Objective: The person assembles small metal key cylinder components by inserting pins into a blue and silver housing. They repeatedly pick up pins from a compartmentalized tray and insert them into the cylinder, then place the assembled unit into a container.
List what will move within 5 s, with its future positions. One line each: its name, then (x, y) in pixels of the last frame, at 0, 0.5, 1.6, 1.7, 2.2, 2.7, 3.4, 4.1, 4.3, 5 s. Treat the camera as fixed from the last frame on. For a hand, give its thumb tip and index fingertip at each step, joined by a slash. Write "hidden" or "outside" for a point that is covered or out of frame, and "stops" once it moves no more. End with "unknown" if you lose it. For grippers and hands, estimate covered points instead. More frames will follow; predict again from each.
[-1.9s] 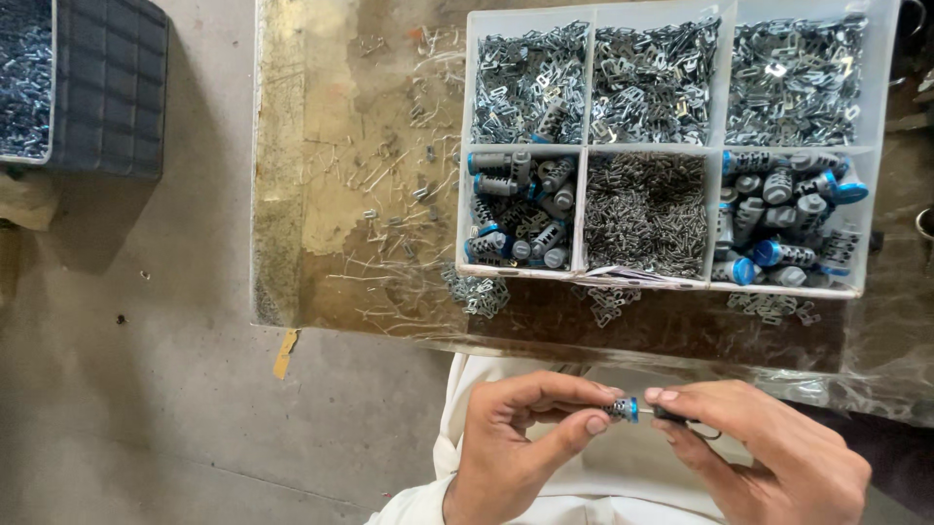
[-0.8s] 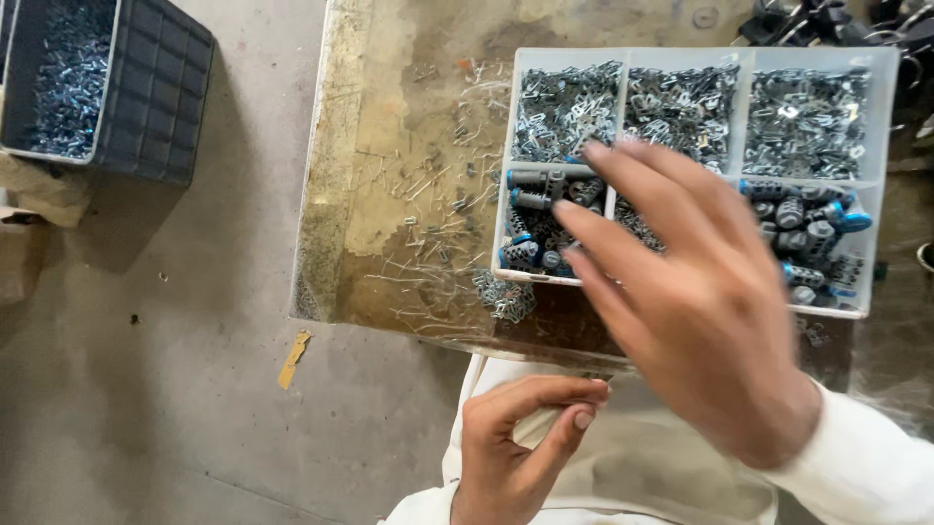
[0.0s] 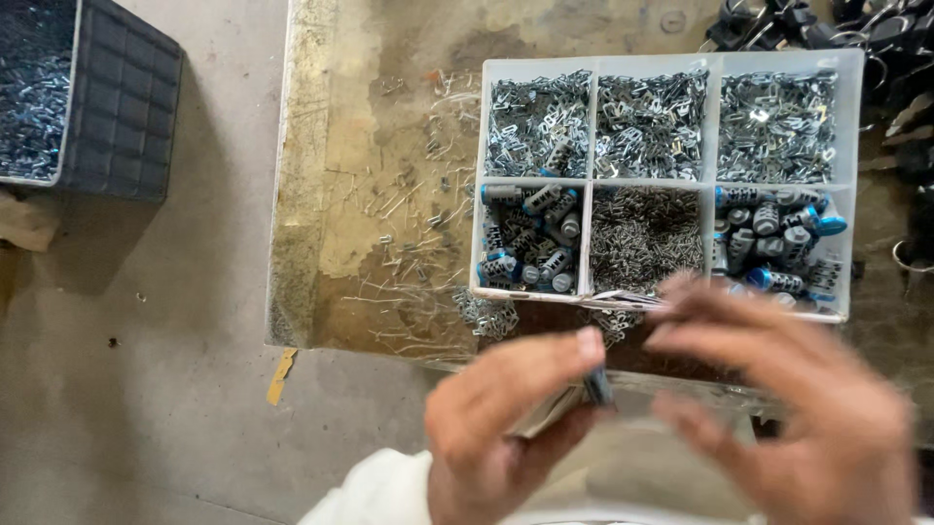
grey lock cylinder with blue cap: (597, 384) (685, 201) (675, 219) (676, 221) (678, 216) (677, 218) (676, 221) (679, 222) (677, 225) (677, 232)
left hand: (611, 397)/(596, 338) (680, 230)/(713, 167) (667, 259)/(687, 180) (665, 262)/(687, 182) (669, 264)/(692, 182) (669, 269)/(690, 182) (665, 266)/(689, 184) (669, 270)/(694, 187) (666, 272)/(690, 191) (665, 275)/(690, 202)
right hand: (654, 392)/(667, 337) (697, 269)/(701, 232) (719, 244)/(729, 242) (712, 239)/(725, 243) (707, 254)/(721, 253) (721, 257)/(728, 262) (727, 283)/(742, 280) (715, 274)/(732, 266) (722, 284)/(730, 285) (727, 276)/(740, 281)

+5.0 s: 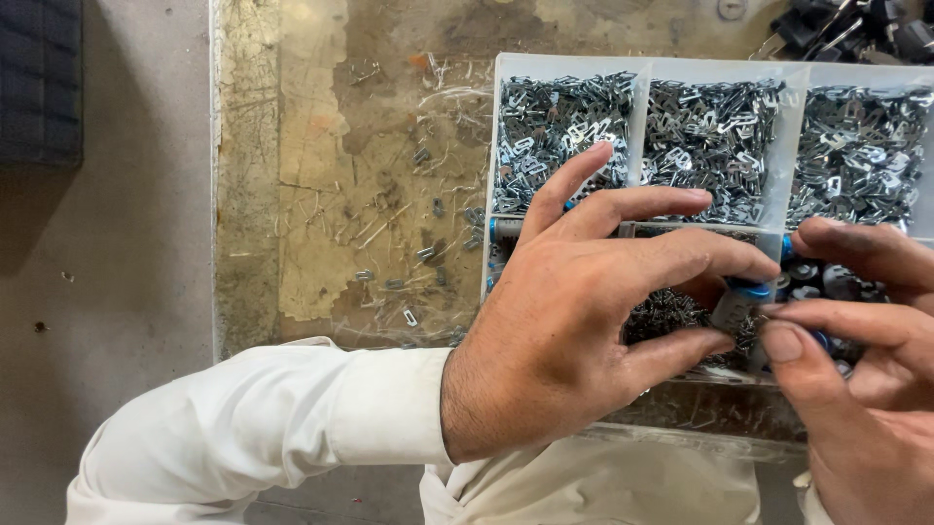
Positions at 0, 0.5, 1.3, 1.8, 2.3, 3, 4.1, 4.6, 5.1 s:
grey lock cylinder with blue cap: (740, 303) (742, 307) (762, 285) outside (640, 508) (660, 521) (648, 472) (673, 484) (677, 496)
black-headed keys on a ring: hidden hidden hidden outside outside (864, 350) stops
left hand: (716, 352)/(766, 271) (724, 356)/(768, 277) (714, 326)/(771, 249) outside outside/(634, 477) outside/(657, 487) (656, 515)/(639, 439) outside/(667, 443) outside/(681, 458)
right hand: (777, 329)/(788, 329) (787, 326)/(793, 325) (825, 291)/(813, 283) outside outside (858, 371)/(892, 338) (733, 435)/(760, 411) (698, 492)/(726, 476) (697, 504)/(714, 486)

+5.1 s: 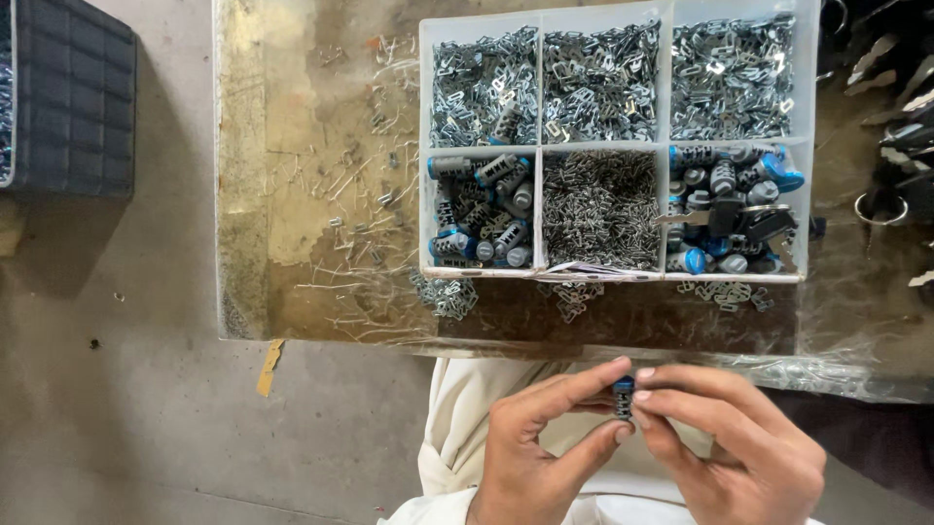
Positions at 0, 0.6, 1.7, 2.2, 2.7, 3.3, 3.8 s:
grey lock cylinder with blue cap: (622, 398) (608, 403) (597, 385) (603, 393) (592, 390) (607, 400) (608, 397)
left hand: (624, 436)/(622, 362) (606, 436)/(613, 366) (601, 419)/(596, 354) (608, 427)/(603, 360) (599, 426)/(589, 358) (608, 437)/(602, 365) (608, 432)/(603, 363)
right hand: (643, 407)/(654, 385) (623, 402)/(633, 376) (636, 383)/(643, 363) (624, 399)/(630, 377) (641, 366)/(638, 334) (632, 405)/(646, 380) (641, 416)/(637, 389)

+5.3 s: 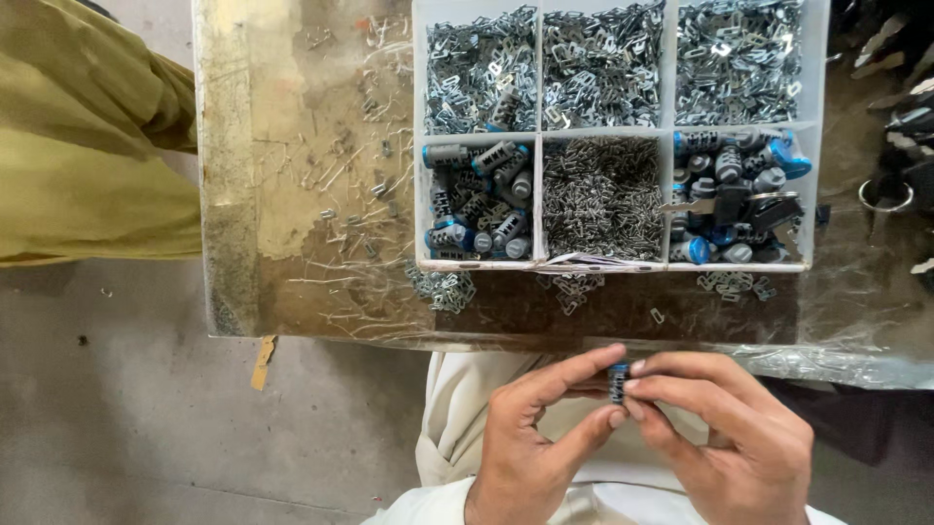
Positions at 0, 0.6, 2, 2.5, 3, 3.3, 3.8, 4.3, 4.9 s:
grey lock cylinder with blue cap: (619, 384) (610, 380) (538, 371) (478, 359) (545, 373) (554, 371) (575, 409) (583, 401) (589, 411)
black-headed keys on a ring: (744, 209) (744, 209) (744, 209) (744, 209) (744, 209) (744, 209) (744, 209) (687, 379) (651, 413)
left hand: (617, 418)/(614, 348) (615, 418)/(609, 348) (545, 404)/(534, 337) (490, 388)/(471, 331) (553, 408)/(542, 340) (556, 405)/(551, 337) (579, 429)/(568, 391) (582, 422)/(576, 388) (580, 429)/(584, 395)
right hand: (643, 401)/(649, 379) (662, 377)/(663, 347) (572, 380)/(549, 336) (533, 362)/(529, 339) (579, 392)/(579, 367) (591, 384)/(587, 350) (710, 305)/(743, 253) (712, 370)/(709, 345) (626, 414)/(627, 383)

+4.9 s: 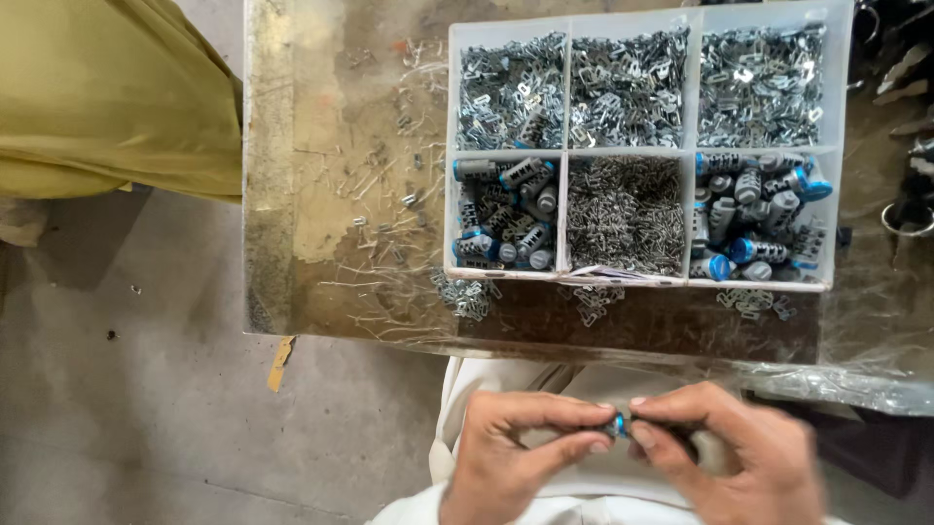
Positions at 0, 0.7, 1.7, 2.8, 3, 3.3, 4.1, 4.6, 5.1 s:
grey lock cylinder with blue cap: hidden hidden (589, 274) (657, 186) (660, 188) (655, 191) (655, 197) (659, 202) (660, 202)
left hand: (601, 443)/(606, 409) (561, 397)/(568, 368) (574, 318)/(581, 251) (642, 229)/(667, 154) (643, 234)/(670, 156) (636, 238)/(664, 160) (642, 243)/(668, 169) (642, 246)/(680, 172) (651, 248)/(676, 173)
right hand: (647, 431)/(648, 400) (539, 263)/(527, 200) (670, 235)/(686, 172) (686, 240)/(697, 219) (684, 244)/(700, 228) (696, 241)/(710, 233) (710, 259)/(722, 253) (712, 256)/(727, 252) (712, 235)/(725, 244)

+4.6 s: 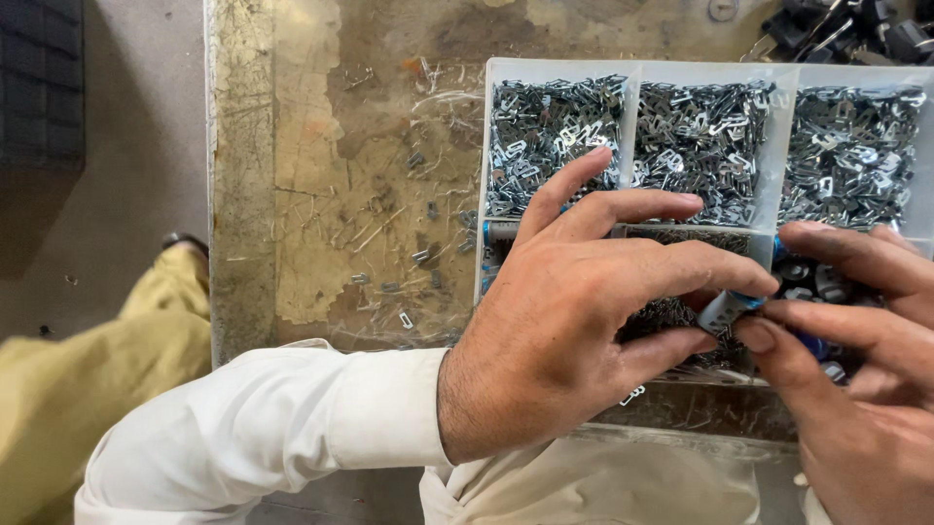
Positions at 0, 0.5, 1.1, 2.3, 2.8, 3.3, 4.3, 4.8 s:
grey lock cylinder with blue cap: (728, 308) (731, 310) (724, 301) (728, 308) (731, 314) (728, 314) outside (645, 513)
left hand: (697, 349)/(765, 284) (712, 358)/(759, 284) (696, 343)/(755, 273) (712, 361)/(760, 280) (720, 364)/(753, 280) (707, 363)/(753, 278) outside/(654, 517) outside/(641, 480)
right hand: (752, 325)/(768, 321) (764, 316)/(772, 320) (761, 331)/(770, 320) (759, 330)/(771, 317) (752, 341)/(761, 331) (744, 335)/(759, 331) outside outside

